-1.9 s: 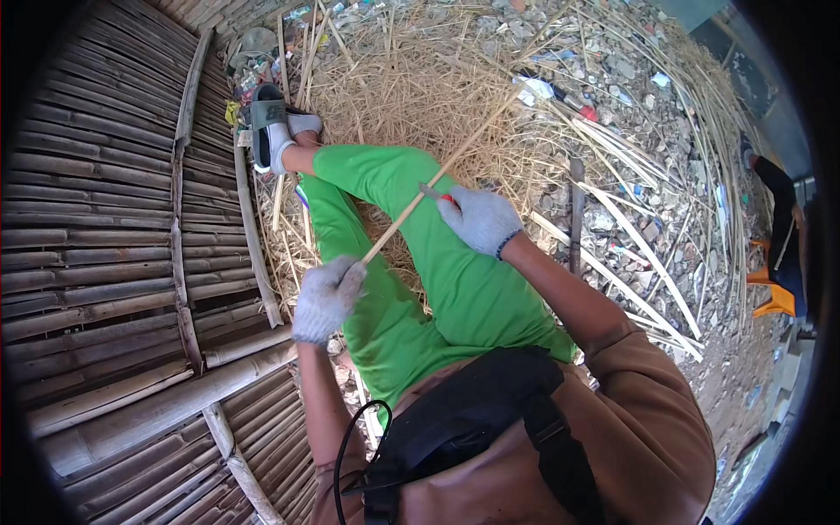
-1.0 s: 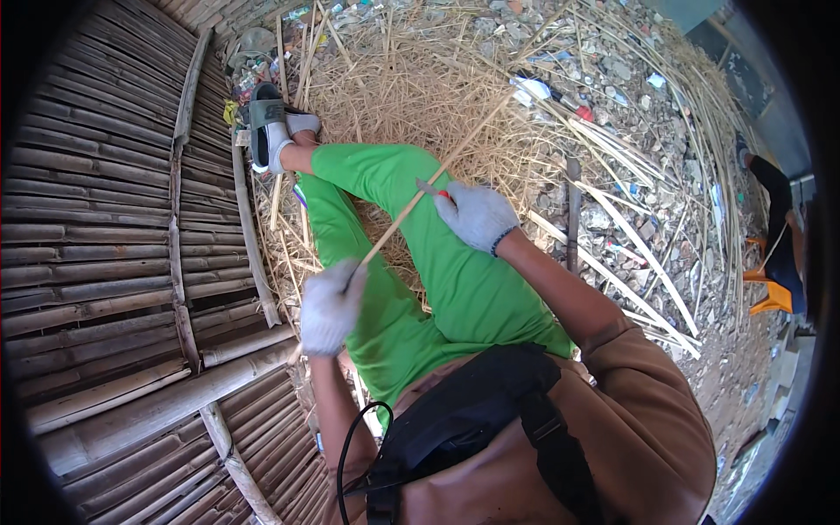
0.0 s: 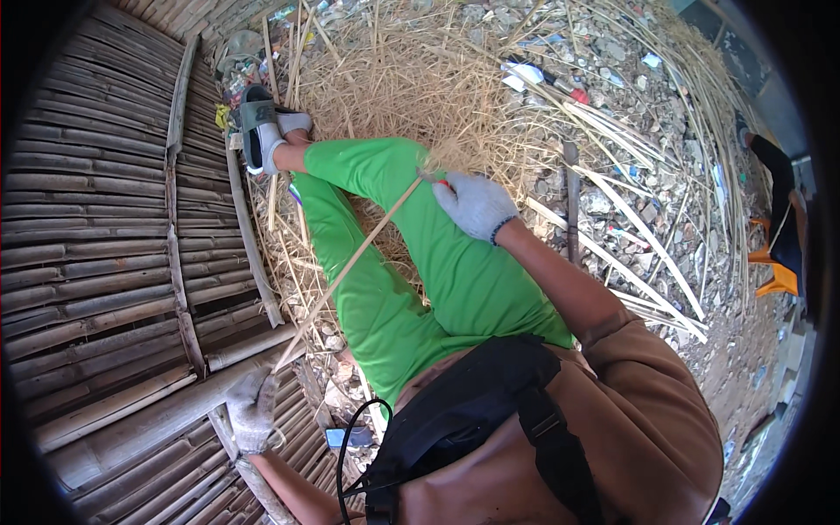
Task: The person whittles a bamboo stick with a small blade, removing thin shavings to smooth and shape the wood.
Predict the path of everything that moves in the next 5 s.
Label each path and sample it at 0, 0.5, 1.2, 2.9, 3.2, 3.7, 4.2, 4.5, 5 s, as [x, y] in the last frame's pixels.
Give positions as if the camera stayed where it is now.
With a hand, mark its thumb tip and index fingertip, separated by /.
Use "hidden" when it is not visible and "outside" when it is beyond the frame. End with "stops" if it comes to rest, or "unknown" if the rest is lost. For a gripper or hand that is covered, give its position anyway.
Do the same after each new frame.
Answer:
thin bamboo stick: [333, 286] [393, 212] [357, 256] [350, 268] [380, 223] [357, 256] [360, 257] [389, 216] [349, 272]
left hand: [270, 381]/[268, 372] [347, 270]/[343, 268] [292, 346]/[291, 341] [293, 356]/[294, 353] [363, 250]/[359, 247] [299, 336]/[298, 335] [308, 334]/[310, 336] [370, 245]/[372, 241] [293, 356]/[296, 352]

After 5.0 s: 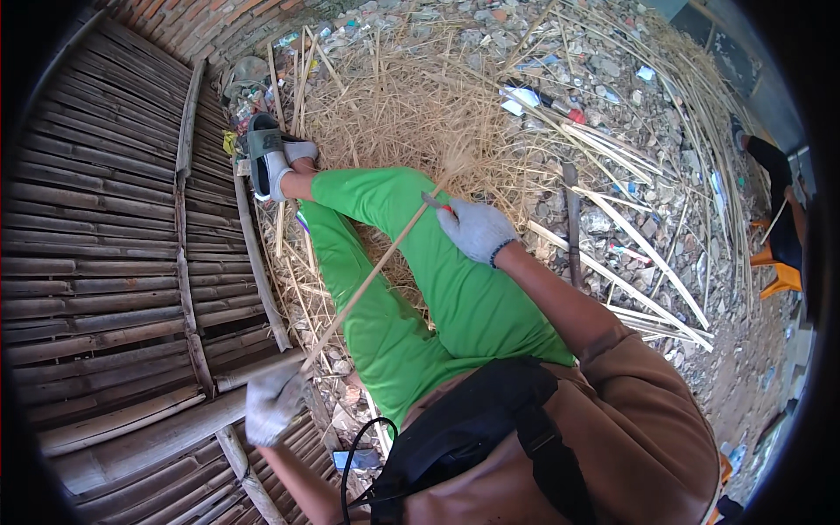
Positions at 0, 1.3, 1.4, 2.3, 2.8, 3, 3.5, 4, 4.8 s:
thin bamboo stick: [354, 299] [341, 322] [341, 327] [421, 296] [460, 223] [462, 209] [475, 215] [421, 231] [473, 224]
small red-handled knife: [446, 207] [450, 206] [444, 206] [527, 147] [508, 167] [550, 184] [507, 171] [603, 168] [511, 173]
left hand: [301, 380]/[304, 376] [284, 407]/[288, 402] [286, 416]/[289, 410] [372, 376]/[371, 370] [465, 237]/[455, 216] [459, 229]/[451, 212] [472, 229]/[464, 217] [414, 246]/[411, 231] [469, 242]/[471, 236]
right hand: [442, 212]/[458, 221] [443, 212]/[460, 220] [439, 211]/[456, 219] [513, 137]/[503, 151] [489, 169]/[484, 189] [528, 175]/[521, 183] [489, 171]/[502, 191] [573, 163]/[567, 182] [493, 172]/[497, 190]

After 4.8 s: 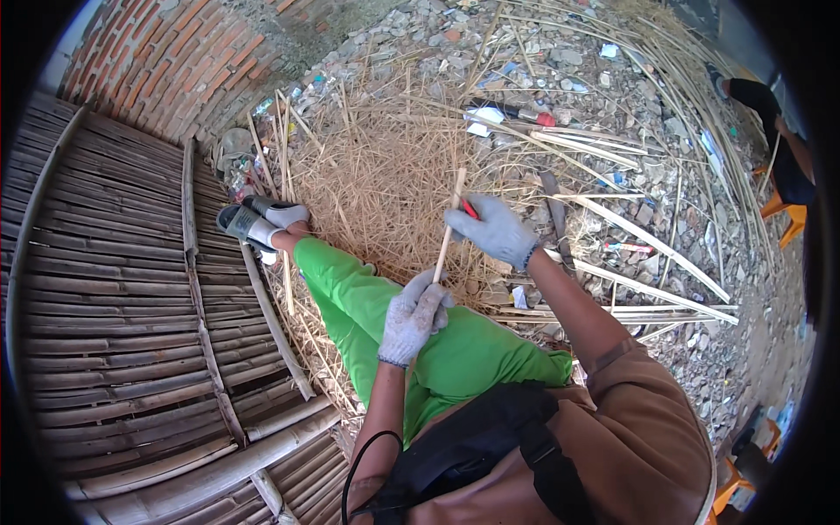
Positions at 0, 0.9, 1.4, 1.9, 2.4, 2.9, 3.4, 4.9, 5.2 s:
thin bamboo stick: [440, 266] [406, 280] [422, 275] [424, 282] [430, 283] [429, 290] [436, 295] [433, 304] [435, 306]
small red-handled knife: [467, 207] [474, 231] [458, 214] [497, 192] [448, 251] [506, 163] [457, 240] [451, 253] [459, 238]
left hand: [437, 285]/[442, 277] [394, 299]/[415, 302] [421, 290]/[433, 294] [422, 296]/[431, 297] [433, 296]/[437, 291] [431, 310]/[429, 303] [436, 314]/[438, 304] [435, 325]/[436, 315] [435, 330]/[438, 325]
right hand: [447, 213]/[460, 226] [452, 236]/[477, 242] [441, 221]/[457, 223] [469, 201]/[471, 212] [443, 259]/[461, 251] [492, 176]/[503, 181] [453, 252]/[474, 245] [447, 267]/[467, 258] [457, 245]/[474, 233]

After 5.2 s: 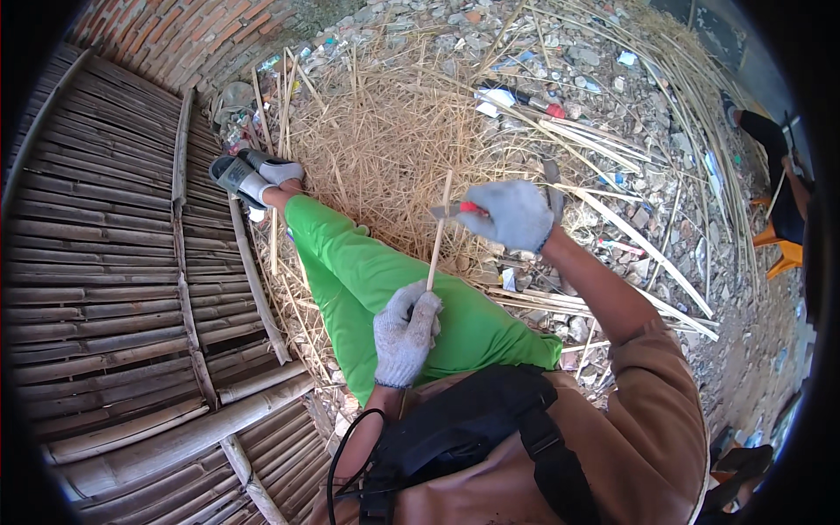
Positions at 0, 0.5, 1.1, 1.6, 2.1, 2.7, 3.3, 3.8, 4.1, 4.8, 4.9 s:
thin bamboo stick: [432, 273] [436, 279] [439, 284] [436, 300] [441, 293] [441, 292] [438, 291] [434, 295] [441, 293] stops
small red-handled knife: [465, 207] [457, 215] [465, 224] [523, 149] [487, 193] [482, 212] [466, 242] [477, 218] [466, 243] stops
left hand: [430, 297]/[433, 294] [431, 299]/[437, 291] [433, 306]/[441, 301] [432, 323]/[440, 318] [439, 317]/[442, 313] [436, 315]/[444, 311] stops
right hand: [462, 214]/[479, 206] [452, 228]/[474, 224] [465, 230]/[484, 227] [514, 159]/[529, 167] [488, 203]/[506, 207] [483, 218]/[499, 220] [464, 254]/[483, 245] [477, 225]/[493, 224] [462, 252]/[483, 247] stops

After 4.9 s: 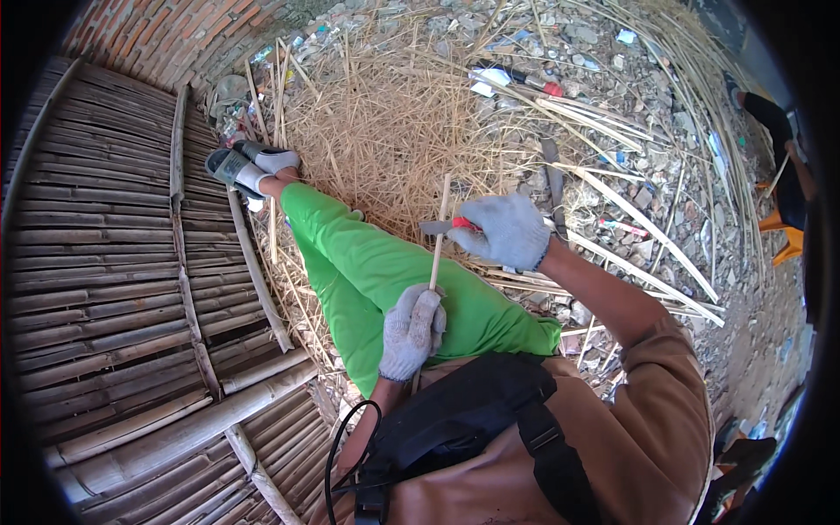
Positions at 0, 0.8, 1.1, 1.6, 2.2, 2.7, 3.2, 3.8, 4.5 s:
thin bamboo stick: [434, 273] [436, 273] [422, 284] [429, 273] [419, 276] [425, 270] [418, 268] [421, 275] [421, 279]
small red-handled knife: [458, 223] [460, 213] [534, 119] [449, 220] [473, 176] [456, 190] [434, 233] [445, 227] [445, 225]
left hand: [431, 292]/[441, 295] [433, 292]/[443, 295] [420, 302]/[430, 304] [426, 290]/[437, 292] [413, 296]/[425, 294] [423, 292]/[433, 295] [415, 285]/[426, 286] [420, 294]/[429, 295] [420, 299]/[425, 301]
right hand: [453, 234]/[474, 226] [456, 226]/[476, 218] [519, 127]/[531, 141] [447, 233]/[463, 222] [470, 185]/[483, 183] [463, 184]/[479, 177] [432, 244]/[450, 235] [443, 230]/[463, 221] [443, 234]/[463, 227]

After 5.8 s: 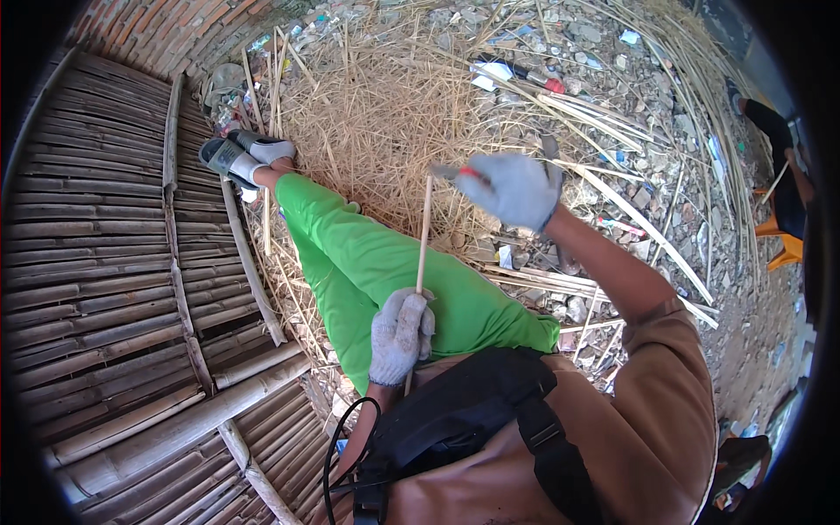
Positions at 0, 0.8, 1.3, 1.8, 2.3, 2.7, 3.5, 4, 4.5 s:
thin bamboo stick: [420, 278] [423, 272] [375, 291] [371, 292] [375, 340] [372, 323] [375, 327] [370, 320] [340, 338]
small red-handled knife: [465, 172] [442, 200] [395, 201] [391, 212] [393, 211] [392, 214] [385, 220] [383, 222] [395, 171]
left hand: [417, 297]/[429, 299] [411, 288]/[428, 289] [373, 326]/[385, 332] [370, 317]/[382, 326] [370, 388]/[383, 392] [370, 350]/[383, 352] [371, 356]/[385, 361] [368, 350]/[381, 354] [351, 370]/[364, 368]
right hand: [459, 186]/[481, 187] [421, 209]/[436, 211] [392, 205]/[412, 199] [383, 219]/[411, 219] [385, 220]/[411, 218] [387, 217]/[410, 216] [378, 229]/[402, 223] [378, 232]/[404, 225] [385, 182]/[398, 185]

